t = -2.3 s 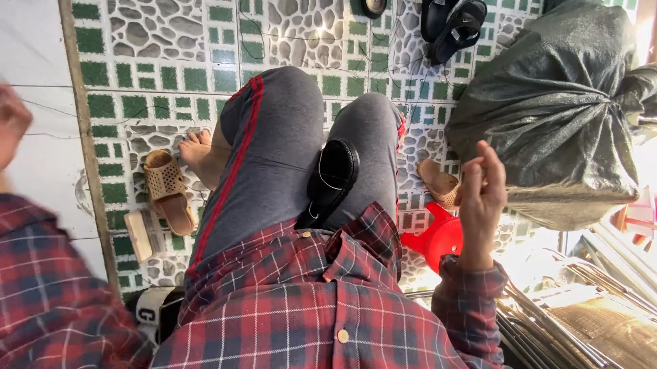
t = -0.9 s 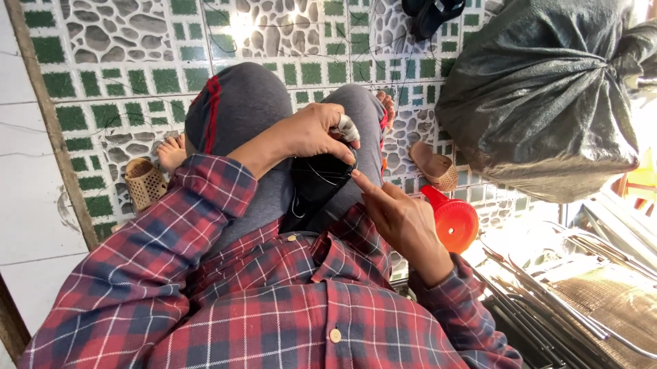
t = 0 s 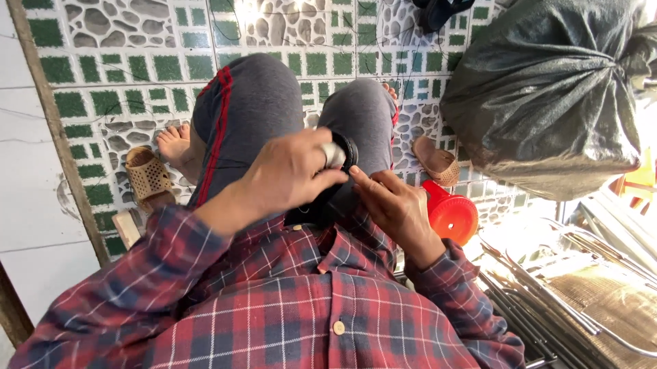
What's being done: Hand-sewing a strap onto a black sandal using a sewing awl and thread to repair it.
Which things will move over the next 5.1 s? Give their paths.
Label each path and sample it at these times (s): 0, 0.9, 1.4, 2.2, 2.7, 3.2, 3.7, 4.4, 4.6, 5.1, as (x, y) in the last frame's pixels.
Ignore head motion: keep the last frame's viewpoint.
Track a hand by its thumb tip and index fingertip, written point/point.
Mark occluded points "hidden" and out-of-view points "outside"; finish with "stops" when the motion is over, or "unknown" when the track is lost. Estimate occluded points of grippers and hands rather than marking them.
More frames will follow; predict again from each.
black sandal with buckle strap: (337, 169) (331, 178) (337, 180) (327, 165) (327, 165) (331, 171) (318, 178) stops
wooden-handled sewing awl: hidden hidden (386, 201) (361, 204) (367, 198) (372, 191) (377, 185) (386, 191) (419, 175) hidden
black sewing thread: hidden (227, 163) (360, 187) (243, 157) (367, 163) (356, 185) (343, 167) (332, 174) (328, 176) (270, 161)
left hand: (349, 176)/(312, 172) (325, 175)/(317, 177) (333, 161)/(322, 166) (332, 180)/(318, 191) (315, 175)/(317, 180) (331, 170)/(324, 169) (303, 110)/(308, 123) (345, 182)/(357, 176) (205, 139)/(214, 140) (203, 129)/(210, 97)
right hand: (362, 189)/(351, 171) (358, 194)/(346, 174) (390, 220)/(383, 197) (344, 208)/(347, 194) (551, 147)/(561, 155) (444, 164)/(447, 155) (350, 180)/(355, 178) (363, 199)/(364, 197) (406, 183)/(398, 160) (356, 200)/(348, 172)

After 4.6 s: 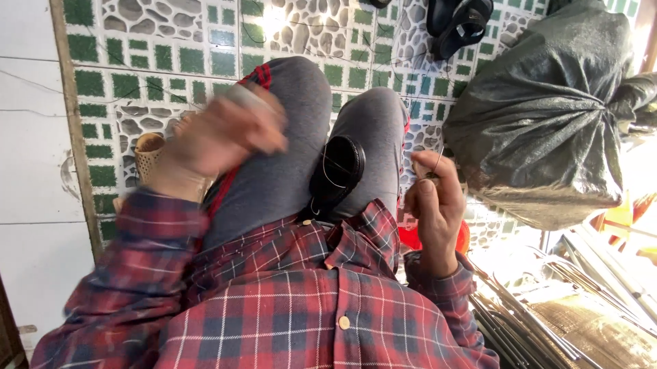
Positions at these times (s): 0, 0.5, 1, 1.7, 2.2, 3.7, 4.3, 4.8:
black sandal with buckle strap: (337, 173) (337, 173) (339, 179) (338, 177) (338, 175) (346, 173) (347, 158) (347, 158)
wooden-handled sewing awl: (431, 177) hidden hidden hidden hidden (402, 197) (377, 207) hidden
black sewing thread: (347, 170) (287, 154) hidden hidden hidden (374, 183) (269, 155) (347, 180)
left hand: (232, 123)/(241, 125) (225, 116)/(236, 86) (362, 168)/(352, 148) (370, 167)/(348, 145) (366, 168)/(353, 150) (353, 159)/(348, 152) (358, 185)/(331, 191) (338, 167)/(333, 176)
right hand: (418, 185)/(412, 161) (367, 198)/(362, 171) (380, 194)/(368, 170) (393, 198)/(371, 168) (372, 188)/(364, 169) (409, 218)/(397, 193) (348, 204)/(355, 197) (371, 197)/(368, 183)

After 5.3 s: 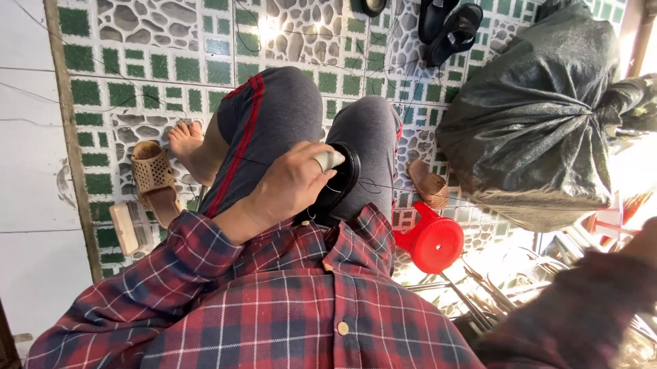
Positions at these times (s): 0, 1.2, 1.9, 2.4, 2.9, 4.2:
black sandal with buckle strap: (340, 179) (334, 206) (334, 206) (337, 184) (336, 186) (343, 184)
black sewing thread: (374, 186) (370, 193) (287, 165) hidden hidden hidden
left hand: (336, 170)/(334, 166) (362, 175)/(373, 170) (233, 123)/(238, 111) (364, 170)/(328, 154) (364, 171)/(340, 158) (341, 179)/(333, 182)

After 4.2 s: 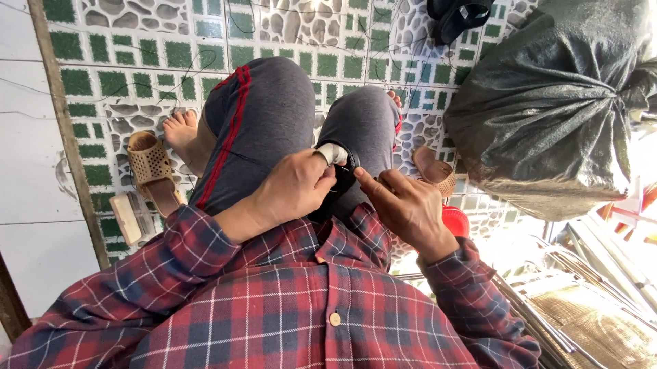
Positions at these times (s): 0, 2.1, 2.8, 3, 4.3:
black sandal with buckle strap: (340, 179) (333, 177) (328, 168) (328, 168) (311, 171)
wooden-handled sewing awl: hidden hidden (379, 168) (379, 165) (363, 168)
black sewing thread: hidden (370, 171) (341, 151) (353, 144) hidden
left hand: (339, 174)/(330, 177) (333, 162)/(324, 168) (297, 81)/(303, 96) (355, 43)/(356, 59) (251, 174)/(236, 195)

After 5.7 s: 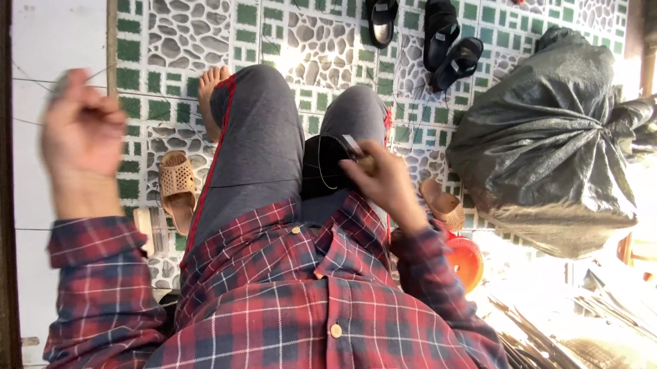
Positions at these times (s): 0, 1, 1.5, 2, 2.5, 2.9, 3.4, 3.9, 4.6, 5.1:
black sandal with buckle strap: (324, 166) (314, 157) (315, 168) (314, 166) (319, 168) (324, 160) (324, 157) stops
wooden-handled sewing awl: (363, 161) (338, 168) (366, 172) (350, 161) (387, 144) (360, 144) (356, 187) (352, 185) hidden hidden
right hand: (349, 165)/(354, 151) (322, 172)/(338, 150) (348, 170)/(353, 151) (329, 176)/(333, 148) (362, 142)/(370, 130) (342, 145)/(344, 132) (347, 191)/(344, 159) (342, 189)/(335, 161) (356, 186)/(337, 161) (349, 177)/(328, 159)

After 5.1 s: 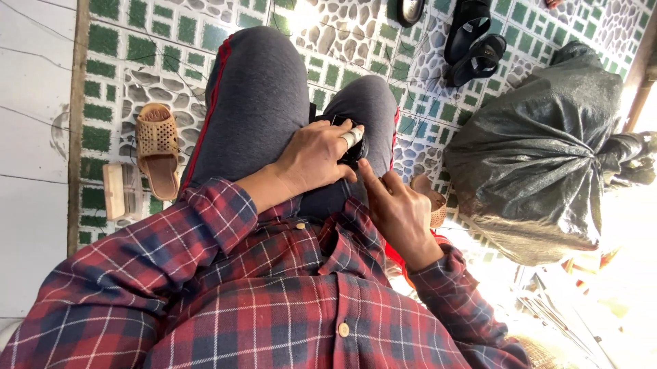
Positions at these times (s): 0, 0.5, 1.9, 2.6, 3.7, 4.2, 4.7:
black sandal with buckle strap: (347, 149) (345, 145) (347, 156) (349, 151) (349, 150) (354, 171) (354, 171)
wooden-handled sewing awl: hidden (375, 183) hidden (398, 208) (606, 279) (388, 191) (387, 190)
black sewing thread: hidden (226, 180) (222, 182) (247, 172) (375, 186) (361, 183) (367, 160)
left hand: (358, 184)/(349, 140) (345, 177)/(331, 176) (348, 182)/(344, 171) (349, 193)/(336, 190) (345, 175)/(351, 167) (354, 171)/(359, 161) (402, 77)/(398, 90)
right hand: (375, 183)/(359, 161) (367, 188)/(365, 168) (376, 201)/(368, 179) (374, 200)/(379, 195) (635, 284)/(634, 255) (368, 190)/(374, 186) (363, 188)/(364, 190)

